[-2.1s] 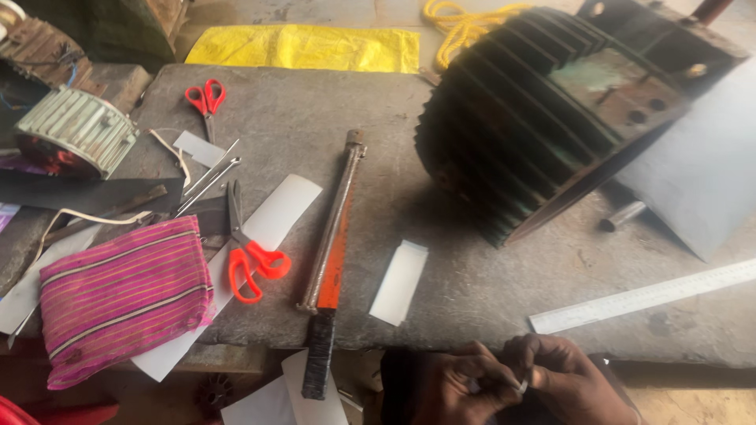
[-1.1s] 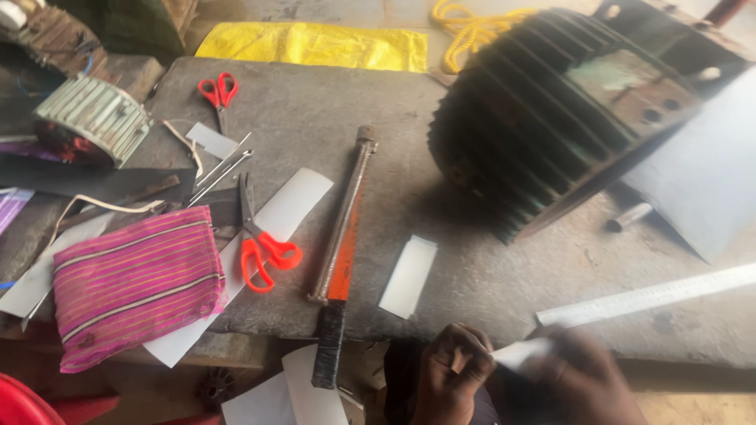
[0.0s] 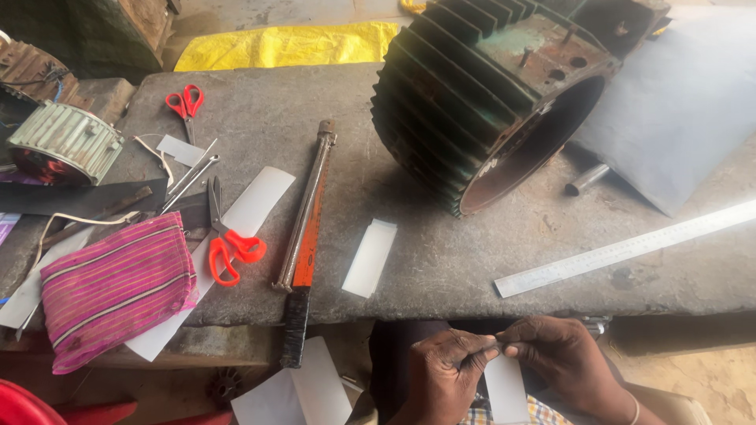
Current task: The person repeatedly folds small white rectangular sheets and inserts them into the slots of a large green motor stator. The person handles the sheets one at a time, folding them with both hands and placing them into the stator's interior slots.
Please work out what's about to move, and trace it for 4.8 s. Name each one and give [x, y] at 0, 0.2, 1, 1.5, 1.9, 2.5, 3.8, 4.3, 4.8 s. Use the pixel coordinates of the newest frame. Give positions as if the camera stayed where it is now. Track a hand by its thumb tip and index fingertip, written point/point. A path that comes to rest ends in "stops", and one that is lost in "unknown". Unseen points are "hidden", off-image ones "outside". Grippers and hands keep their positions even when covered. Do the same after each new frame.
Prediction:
small white rectangular sheet: [504, 385] [506, 389] [493, 359] [491, 365] [491, 377] [482, 378] [561, 363] [491, 307] [439, 284]
left hand: [497, 349]/[494, 342] [498, 351]/[494, 346] [495, 348]/[490, 347] [495, 348]/[491, 347] [488, 345]/[490, 348] [481, 344]/[482, 346] [559, 372]/[556, 374] [488, 313]/[490, 315] [499, 333]/[478, 293]
right hand: [508, 352]/[501, 346] [507, 351]/[503, 348] [505, 344]/[499, 349] [509, 343]/[501, 347] [510, 347]/[497, 353] [501, 343]/[491, 345] [568, 360]/[560, 358] [528, 329]/[521, 299] [540, 257]/[538, 247]

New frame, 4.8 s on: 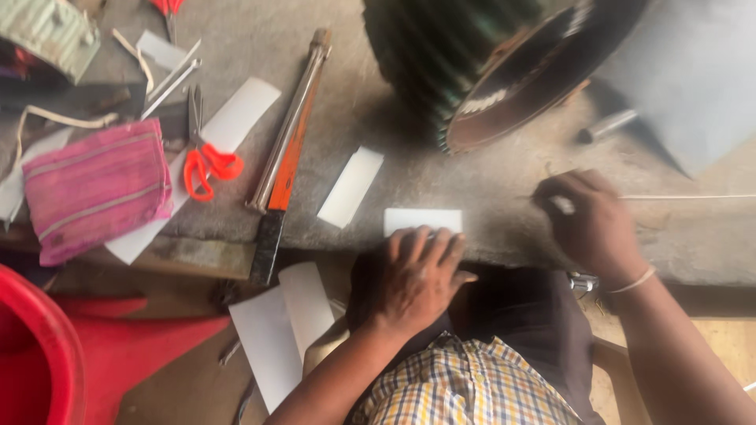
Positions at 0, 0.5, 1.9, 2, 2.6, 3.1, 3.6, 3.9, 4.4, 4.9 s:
small white rectangular sheet: [423, 223] [455, 224] [467, 233] [467, 234] [455, 229] [458, 233] [457, 231] [457, 230] [431, 244] [492, 282]
long steel ruler: [647, 197] [620, 217] [661, 216] [654, 217] [646, 215] [626, 214] [610, 202] [611, 199] [639, 220] [629, 212]
left hand: [475, 278]/[461, 236] [480, 267]/[491, 243] [468, 256]/[476, 236] [489, 273]/[494, 237] [501, 288]/[492, 237] [477, 275]/[495, 248] [474, 272]/[493, 237] [474, 263]/[475, 228] [473, 268]/[479, 257] [490, 283]/[483, 275]
right hand: [533, 206]/[533, 196] [505, 243]/[494, 213] [530, 226]/[518, 207] [530, 227]/[517, 207] [527, 231]/[512, 211] [505, 245]/[492, 215] [504, 217]/[492, 197] [501, 229]/[490, 204] [510, 243]/[500, 214] [514, 299]/[507, 282]

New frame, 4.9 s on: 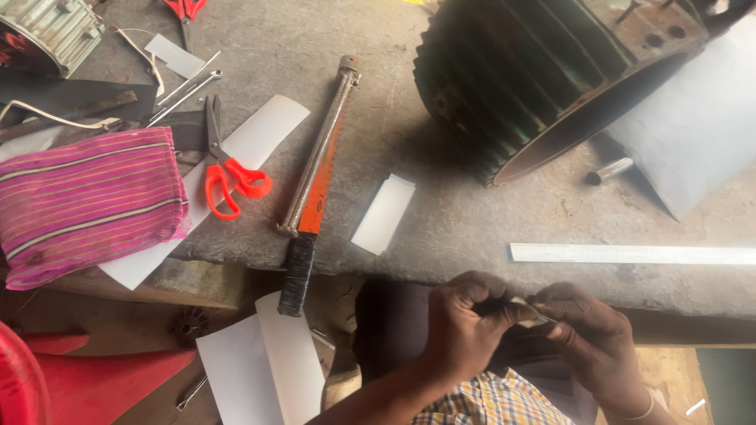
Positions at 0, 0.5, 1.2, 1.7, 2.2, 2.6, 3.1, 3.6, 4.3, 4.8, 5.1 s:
small white rectangular sheet: [529, 313] [527, 285] [606, 123] [595, 122] [606, 115] [595, 105] hidden hidden [498, 299] [506, 338] [511, 350]
left hand: [538, 314]/[528, 306] [510, 286]/[507, 259] [491, 275]/[494, 245] [488, 274]/[493, 246] [488, 276]/[493, 249] [482, 278]/[484, 250] [483, 276]/[481, 255] [484, 275]/[482, 257] [473, 304]/[484, 289] [508, 306]/[508, 290] [500, 306]/[496, 297]
right hand: [547, 330]/[536, 313] [513, 296]/[519, 265] [607, 112]/[599, 111] [599, 117]/[594, 113] [595, 125]/[606, 132] [597, 127]/[595, 124] [591, 118]/[591, 105] [592, 109]/[591, 109] [549, 264]/[545, 245] [517, 309]/[512, 295] [510, 312]/[507, 302]

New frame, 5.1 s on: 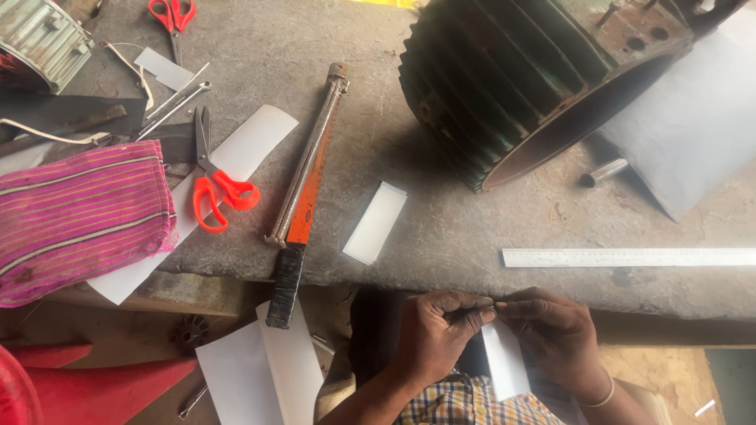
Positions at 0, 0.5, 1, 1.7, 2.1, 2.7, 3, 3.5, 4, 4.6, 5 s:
small white rectangular sheet: [504, 358] [496, 358] [491, 353] [483, 339] [489, 353] [497, 353] [515, 341] [491, 323] [495, 351] [506, 360] [506, 364]
left hand: [493, 313]/[489, 304] [493, 320]/[489, 311] [494, 321]/[490, 314] [484, 315]/[485, 316] [498, 332]/[496, 334] [504, 334]/[501, 334] [508, 349]/[506, 346] [474, 308]/[467, 311] [493, 315]/[493, 308] [500, 326]/[499, 317] [503, 329]/[500, 320]
right hand: [504, 318]/[501, 308] [507, 321]/[500, 314] [501, 318]/[496, 319] [503, 318]/[494, 321] [510, 332]/[503, 336] [521, 334]/[517, 335] [523, 336]/[521, 335] [519, 334]/[512, 310] [518, 326]/[517, 306] [517, 329]/[513, 310] [519, 328]/[514, 322]

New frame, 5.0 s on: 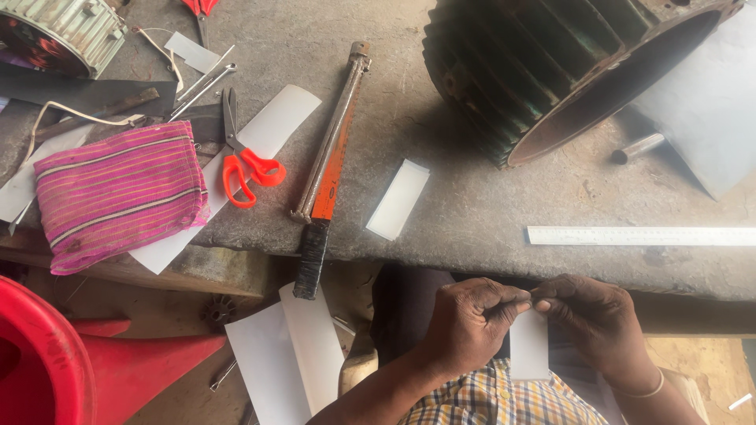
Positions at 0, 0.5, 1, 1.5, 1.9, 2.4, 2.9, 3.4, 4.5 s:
small white rectangular sheet: [529, 341] [525, 326] [514, 320] [517, 332] [513, 335] [518, 330] [540, 332] [528, 343] [487, 238]
left hand: [527, 304]/[524, 296] [526, 297]/[520, 295] [522, 305]/[518, 303] [528, 316]/[526, 313] [524, 319]/[522, 317] [524, 318]/[520, 313] [536, 344]/[533, 339] [531, 326]/[523, 325] [516, 285]/[527, 253]
right hand: [543, 307]/[538, 301] [537, 297]/[536, 291] [540, 305]/[535, 305] [543, 313]/[535, 315] [544, 317]/[536, 324] [549, 313]/[543, 316] [547, 320]/[540, 324] [558, 349]/[555, 347] [546, 245]/[541, 224]

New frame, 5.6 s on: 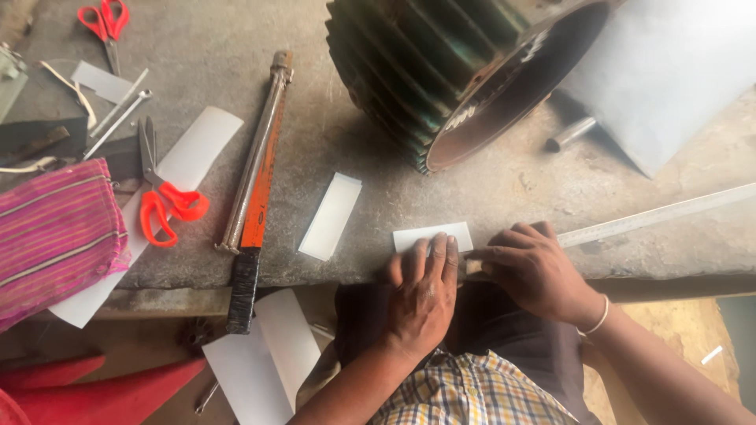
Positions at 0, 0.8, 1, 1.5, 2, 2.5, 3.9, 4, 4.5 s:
small white rectangular sheet: [432, 240] [430, 249] [435, 245] [434, 242] [428, 237] [469, 331] [547, 102] [543, 90] hidden
long steel ruler: [617, 226] [608, 223] [594, 225] [590, 217] [602, 223] stops
left hand: [450, 275]/[447, 244] [483, 299]/[473, 257] [485, 301]/[472, 261] [464, 284]/[472, 254] [451, 274]/[448, 239] [475, 314]/[469, 308] [450, 265]/[447, 237] stops
right hand: [491, 274]/[475, 253] [515, 234]/[507, 225] [495, 251]/[481, 229] [476, 225]/[463, 208] [479, 272]/[467, 243] [498, 301]/[486, 287] [543, 104]/[546, 93] [544, 92]/[542, 81] [542, 87]/[534, 85]

